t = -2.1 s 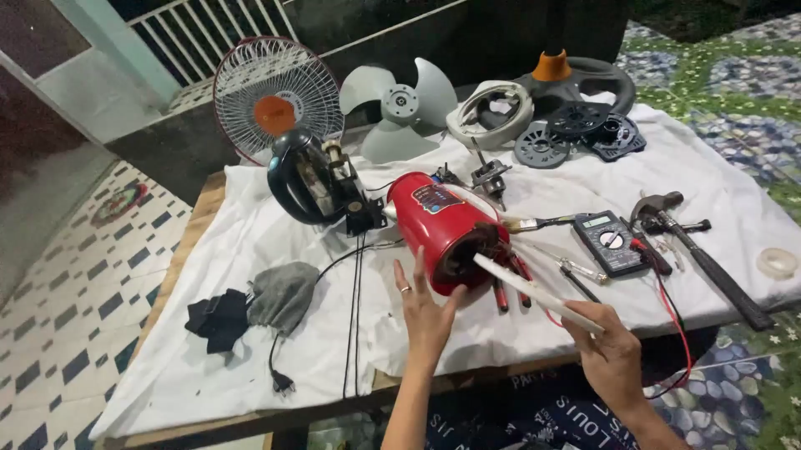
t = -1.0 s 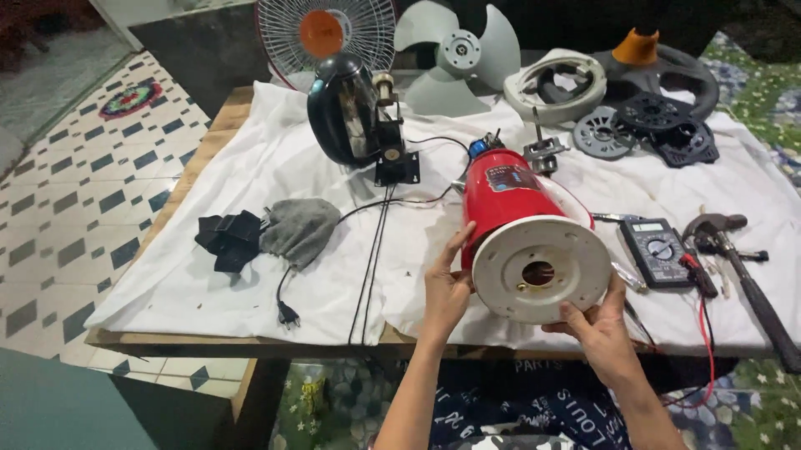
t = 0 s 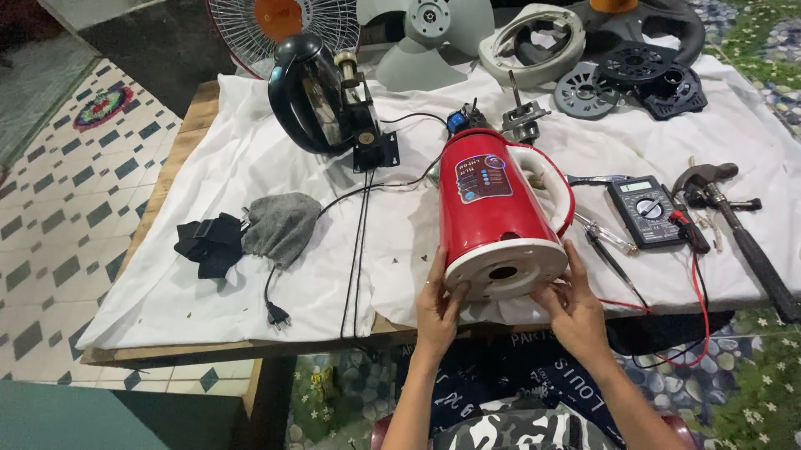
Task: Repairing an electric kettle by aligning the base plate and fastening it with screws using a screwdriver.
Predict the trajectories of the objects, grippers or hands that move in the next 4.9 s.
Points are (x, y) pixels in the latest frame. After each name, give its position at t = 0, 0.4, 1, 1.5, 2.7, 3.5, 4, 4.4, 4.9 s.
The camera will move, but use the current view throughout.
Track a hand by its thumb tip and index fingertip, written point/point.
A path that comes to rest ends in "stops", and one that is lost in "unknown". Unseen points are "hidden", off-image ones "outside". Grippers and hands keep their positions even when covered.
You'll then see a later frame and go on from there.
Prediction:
red electric kettle: (487, 204) (487, 204) (486, 196) (483, 193) (489, 199) (492, 198) (493, 197) (493, 199) (484, 145)
round white kettle base plate: (504, 269) (505, 271) (501, 265) (493, 264) (501, 266) (504, 267) (503, 267) (502, 267) (515, 216)
left hand: (467, 285)/(442, 245) (461, 289)/(437, 253) (467, 283)/(438, 248) (443, 276)/(418, 245) (448, 274)/(443, 243) (459, 277)/(447, 244) (485, 296)/(448, 229) (489, 294)/(441, 221) (478, 264)/(433, 203)
right hand: (542, 287)/(573, 239) (549, 281)/(573, 242) (538, 276)/(560, 232) (543, 278)/(548, 234) (552, 277)/(560, 242) (549, 275)/(564, 238) (537, 284)/(561, 233) (533, 287)/(562, 230) (557, 268)/(589, 194)

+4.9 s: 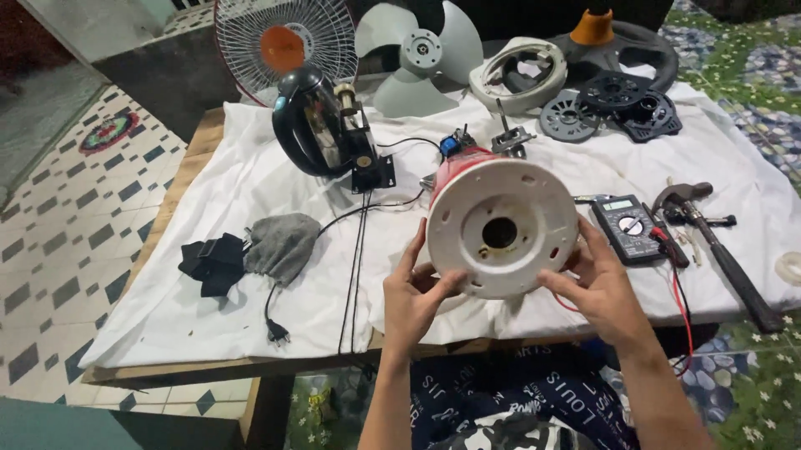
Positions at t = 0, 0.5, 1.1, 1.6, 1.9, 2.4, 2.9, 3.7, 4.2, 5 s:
red electric kettle: (471, 165) (485, 178) (488, 221) (489, 223) (496, 224) (498, 206) (494, 201) stops
round white kettle base plate: (501, 230) (506, 244) (504, 292) (508, 294) (514, 291) (512, 272) (503, 268) stops
left hand: (466, 275)/(424, 219) (461, 280)/(441, 256) (459, 298)/(447, 270) (482, 299)/(450, 257) (493, 306)/(455, 256) (493, 304)/(451, 234) (495, 293)/(439, 234) (495, 298)/(445, 237) stops
right hand: (542, 279)/(569, 209) (544, 280)/(572, 223) (535, 315)/(560, 260) (542, 313)/(564, 256) (552, 306)/(572, 254) (544, 295)/(574, 241) (534, 291)/(557, 236) (540, 284)/(557, 239) (538, 293)/(553, 260) (538, 292)/(542, 281)

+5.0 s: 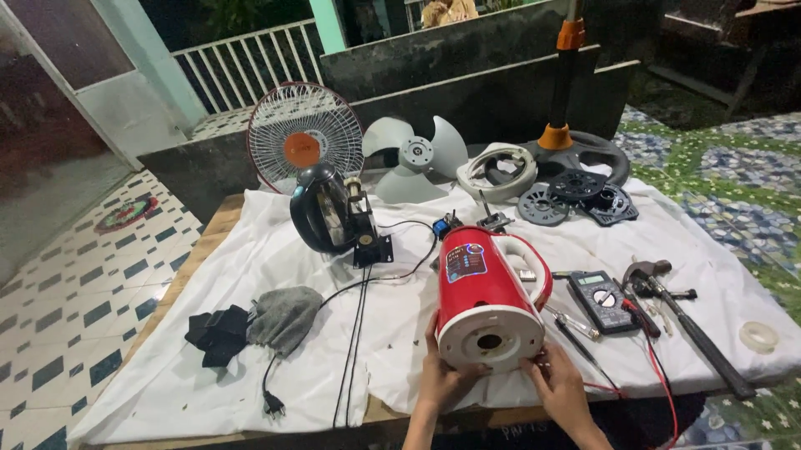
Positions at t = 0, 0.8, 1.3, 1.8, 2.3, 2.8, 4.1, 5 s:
left hand: (488, 368)/(435, 310) (483, 367)/(434, 310) (484, 364)/(434, 307) (480, 363)/(429, 306) (482, 364)/(430, 300) (478, 360)/(433, 300) (446, 334)/(436, 304) (442, 339)/(436, 310)
right hand: (527, 363)/(530, 353) (582, 385)/(593, 330) (532, 402)/(531, 353) (545, 401)/(574, 426) (532, 350)/(545, 307) (521, 351)/(538, 304) (526, 343)/(537, 303) (523, 344)/(531, 308)

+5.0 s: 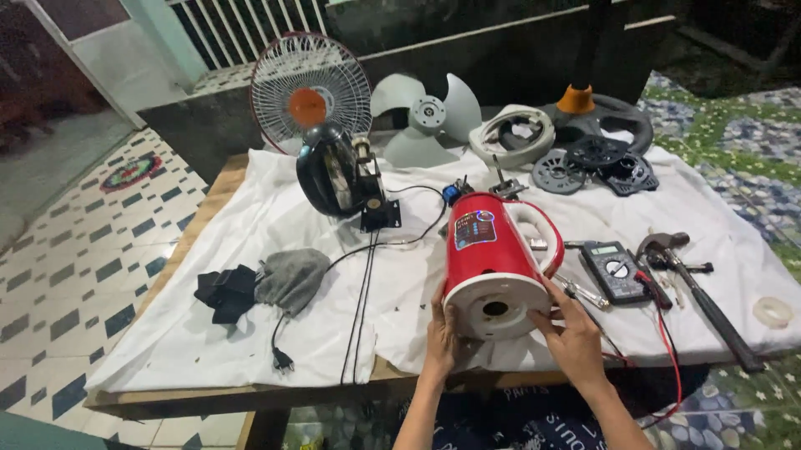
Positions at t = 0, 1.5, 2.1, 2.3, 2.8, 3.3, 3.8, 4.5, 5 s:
round white kettle base plate: (497, 306) (494, 308) (511, 295) (511, 302) (504, 311) (501, 316) stops
left hand: (450, 307)/(445, 278) (452, 300)/(441, 268) (478, 320)/(451, 274) (479, 319)/(451, 275) (479, 307)/(451, 278) (463, 304)/(466, 276) (470, 307)/(472, 281) (458, 314)/(454, 286) (458, 311)/(443, 281)
right hand: (532, 315)/(544, 279) (526, 312)/(541, 266) (531, 320)/(561, 266) (526, 320)/(558, 264) (525, 322)/(548, 268) (534, 310)/(543, 278) (530, 312)/(545, 285) (538, 310)/(550, 291) (540, 314)/(547, 284)

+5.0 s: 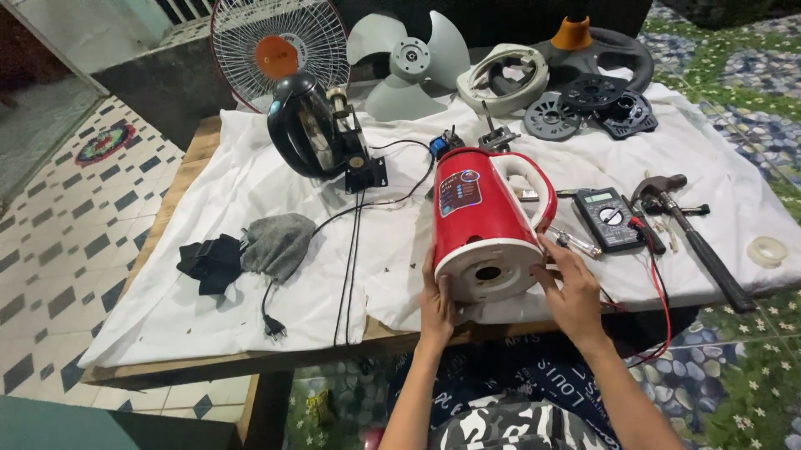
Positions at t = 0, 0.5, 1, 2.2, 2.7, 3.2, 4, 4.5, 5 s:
red electric kettle: (477, 205) (479, 198) (482, 201) (482, 199) (485, 193) (488, 191) (505, 166) (498, 195) (490, 205)
round white kettle base plate: (489, 270) (487, 263) (496, 265) (496, 259) (497, 257) (500, 254) (534, 228) (512, 258) (501, 272)
left hand: (448, 267)/(431, 237) (445, 261)/(432, 231) (469, 279)/(436, 230) (462, 272)/(440, 237) (458, 269)/(438, 230) (463, 280)/(440, 233) (476, 241)/(461, 195) (460, 264)/(449, 228) (449, 263)/(447, 234)
right hand: (533, 264)/(540, 233) (520, 272)/(537, 228) (521, 280)/(549, 222) (510, 269)/(551, 224) (503, 272)/(552, 212) (505, 270)/(554, 216) (544, 284)/(595, 220) (514, 290)/(569, 234) (506, 302)/(558, 248)

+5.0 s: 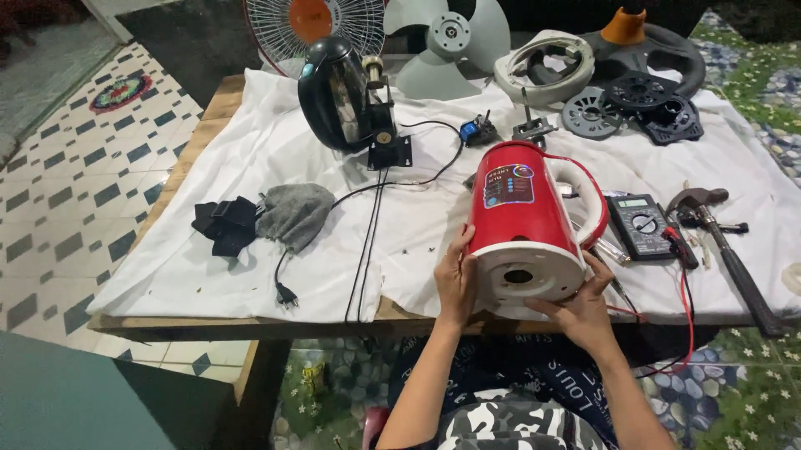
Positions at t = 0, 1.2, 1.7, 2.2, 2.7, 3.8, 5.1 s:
red electric kettle: (521, 204) (517, 199) (514, 195) (513, 192) (510, 194) (507, 184) (517, 189)
round white kettle base plate: (523, 274) (522, 266) (520, 262) (518, 259) (520, 257) (519, 247) (527, 253)
left hand: (473, 259)/(472, 228) (490, 251)/(480, 221) (497, 285)/(472, 212) (494, 276)/(467, 213) (494, 261)/(466, 214) (488, 242)/(475, 208) (528, 243)/(495, 206)
right hand: (523, 304)/(584, 256) (518, 287)/(587, 240) (522, 285)/(585, 232) (531, 277)/(579, 225) (547, 277)/(579, 232) (551, 266)/(567, 219) (553, 262)/(577, 221)

